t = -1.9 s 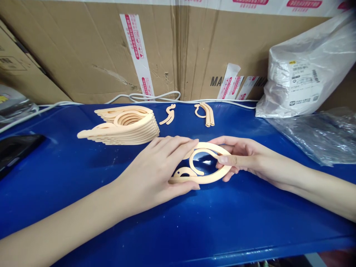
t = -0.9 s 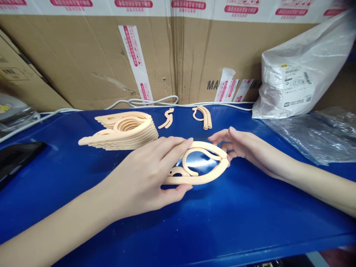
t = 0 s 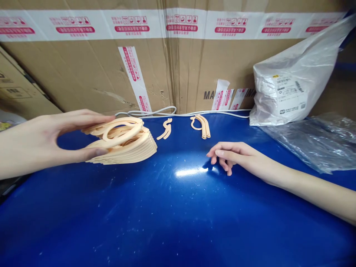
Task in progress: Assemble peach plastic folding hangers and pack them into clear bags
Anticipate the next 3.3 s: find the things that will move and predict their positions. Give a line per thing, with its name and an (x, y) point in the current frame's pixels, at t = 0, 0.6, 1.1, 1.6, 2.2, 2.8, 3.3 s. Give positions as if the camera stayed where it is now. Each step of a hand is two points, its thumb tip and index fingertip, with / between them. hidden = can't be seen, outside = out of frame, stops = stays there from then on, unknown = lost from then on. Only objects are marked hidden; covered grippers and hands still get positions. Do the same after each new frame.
left hand: (110, 143)/(115, 120) (117, 147)/(120, 125) (112, 157)/(111, 117) (115, 156)/(114, 117) unknown
right hand: (212, 152)/(206, 158) (213, 156)/(208, 160) (214, 158)/(208, 162) (213, 160)/(208, 163) (215, 161)/(210, 165) stops

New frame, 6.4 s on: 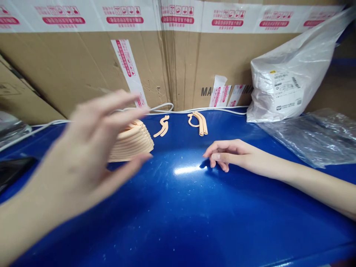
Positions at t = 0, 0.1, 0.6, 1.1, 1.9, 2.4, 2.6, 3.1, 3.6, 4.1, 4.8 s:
peach hanger hook: (190, 122) (190, 122) (190, 122) (190, 126) (191, 193) (193, 192) (193, 192) (193, 192) (193, 192) (199, 192) (189, 196)
long curved peach hanger arm: (201, 123) (201, 123) (201, 123) (201, 123) (196, 173) (201, 172) (201, 172) (201, 172) (201, 172) (202, 170) (198, 156)
long curved peach hanger arm: (204, 122) (204, 122) (204, 122) (202, 120) (197, 167) (197, 165) (197, 165) (197, 165) (197, 165) (197, 164) (196, 151)
small peach hanger end piece: (162, 128) (162, 128) (163, 121) (178, 131) (201, 146) (201, 146) (201, 145) (200, 146) (197, 142) (192, 146) (192, 146)
small peach hanger end piece: (166, 128) (166, 128) (166, 118) (184, 129) (209, 145) (207, 144) (208, 143) (207, 144) (202, 139) stops
right hand: (210, 157)/(204, 160) (209, 157)/(203, 160) (209, 130)/(211, 128) (199, 125)/(205, 126) (206, 175)/(209, 173) (210, 179)/(202, 171) (208, 150)/(205, 144) (205, 146)/(202, 144) (203, 139)/(202, 138) (214, 174)/(205, 169) (209, 160)/(204, 155)

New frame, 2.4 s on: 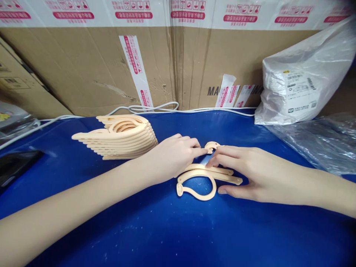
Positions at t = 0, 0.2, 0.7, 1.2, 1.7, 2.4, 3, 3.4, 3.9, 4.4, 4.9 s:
peach hanger hook: (199, 196) (199, 196) (199, 196) (199, 196) (206, 196) (196, 200) (187, 209) (199, 200) (208, 214) (200, 179) (221, 161)
long curved peach hanger arm: (209, 174) (209, 174) (209, 174) (209, 174) (209, 172) (205, 158) (203, 158) (206, 158) (212, 160) stops
long curved peach hanger arm: (205, 167) (205, 167) (205, 167) (205, 167) (205, 167) (203, 153) (199, 155) (204, 160) stops
small peach hanger end piece: (209, 148) (209, 147) (208, 148) (204, 144) (198, 148) stops
small peach hanger end piece: (215, 145) (217, 145) (215, 146) (210, 140) (211, 145) stops
left hand: (193, 158)/(205, 154) (193, 153)/(206, 150) (194, 149)/(197, 153) (192, 148)/(200, 146) (192, 194)/(194, 195) (180, 184)/(190, 191) (186, 214)/(192, 198) (192, 209)/(194, 206) (193, 224)/(199, 217) (185, 189)/(188, 196) (187, 182)/(198, 170)
right hand: (220, 184)/(212, 175) (218, 153)/(214, 146) (215, 147)/(210, 146) (212, 140)/(210, 139) (224, 179)/(214, 173) (218, 163)/(213, 157) (222, 170)/(214, 166) (222, 175)/(214, 173) (216, 200)/(197, 184) (215, 191)/(203, 186) (226, 185)/(233, 186)

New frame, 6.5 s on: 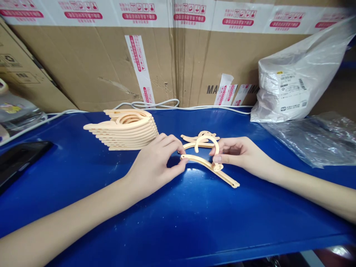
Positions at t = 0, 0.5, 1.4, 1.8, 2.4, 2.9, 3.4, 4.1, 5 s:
peach hanger hook: (214, 142) (212, 127) (214, 126) (212, 130) (208, 131) (205, 135) (205, 134) (203, 138) (204, 134)
long curved peach hanger arm: (209, 165) (186, 163) (187, 161) (184, 157) (183, 160) (180, 158) (178, 157) (179, 158) (176, 156)
left hand: (186, 158)/(184, 158) (183, 133)/(186, 141) (194, 148)/(188, 158) (199, 159)/(186, 161) (193, 161)/(188, 161) (191, 160)/(189, 164) (189, 158)/(184, 165) (190, 160)/(186, 165) (189, 157)/(183, 165)
right hand: (211, 160)/(211, 158) (207, 137)/(207, 138) (209, 135)/(208, 129) (209, 138)/(207, 122) (207, 140)/(206, 135) (204, 144)/(200, 143) (202, 147)/(200, 147) (202, 147)/(201, 152) (200, 145)/(200, 151)

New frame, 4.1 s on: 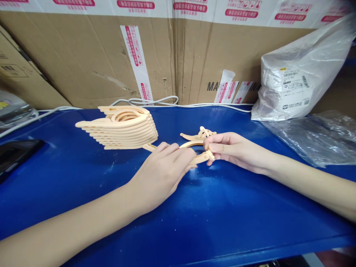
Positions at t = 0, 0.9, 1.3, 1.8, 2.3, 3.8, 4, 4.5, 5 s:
peach hanger hook: (207, 138) (209, 133) (211, 131) (213, 129) (215, 128) (201, 131) (191, 130) (183, 127) (178, 128)
long curved peach hanger arm: (179, 158) (175, 156) (174, 156) (174, 156) (173, 158) (162, 160) (160, 159) (163, 173) (159, 172)
long curved peach hanger arm: (196, 142) (196, 142) (196, 142) (196, 142) (196, 142) (196, 142) (199, 143) (202, 151) (206, 150)
left hand: (192, 161)/(188, 167) (191, 158)/(185, 167) (191, 158)/(184, 167) (191, 158)/(185, 166) (195, 161)/(185, 165) (190, 153)/(184, 161) (182, 141)/(182, 155) (188, 148)/(184, 157) (183, 145)/(186, 149)
right hand: (206, 147)/(205, 152) (204, 145)/(203, 152) (202, 148)/(205, 153) (204, 145)/(206, 151) (204, 146)/(205, 150) (212, 140)/(210, 128) (205, 145)/(204, 142) (203, 151)/(201, 151) (210, 148)/(200, 149)

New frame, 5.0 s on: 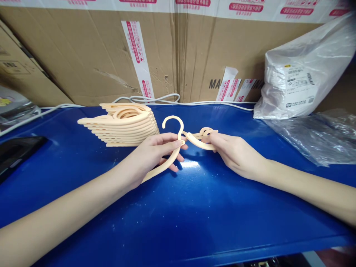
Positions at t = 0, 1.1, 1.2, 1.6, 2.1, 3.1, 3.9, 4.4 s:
peach hanger hook: (180, 125) (189, 128) (189, 128) (190, 130) (193, 135) (196, 128) (206, 141) (207, 145)
long curved peach hanger arm: (161, 168) (165, 175) (162, 176) (159, 175) (160, 178) (167, 172) (154, 168) (155, 167)
long curved peach hanger arm: (208, 147) (205, 160) (206, 159) (207, 157) (208, 157) (204, 161) (219, 161) (216, 144)
left hand: (185, 142)/(189, 146) (195, 149)/(197, 153) (194, 148)/(197, 151) (192, 147)/(197, 148) (192, 154)/(197, 153) (194, 152)/(200, 152) (195, 165)/(181, 176) (200, 170)/(179, 176)
right hand: (213, 145)/(202, 147) (204, 165)/(199, 157) (204, 165)/(199, 156) (203, 162)/(202, 154) (203, 163)/(206, 158) (204, 165)/(208, 167) (201, 174)/(212, 158) (198, 174)/(201, 133)

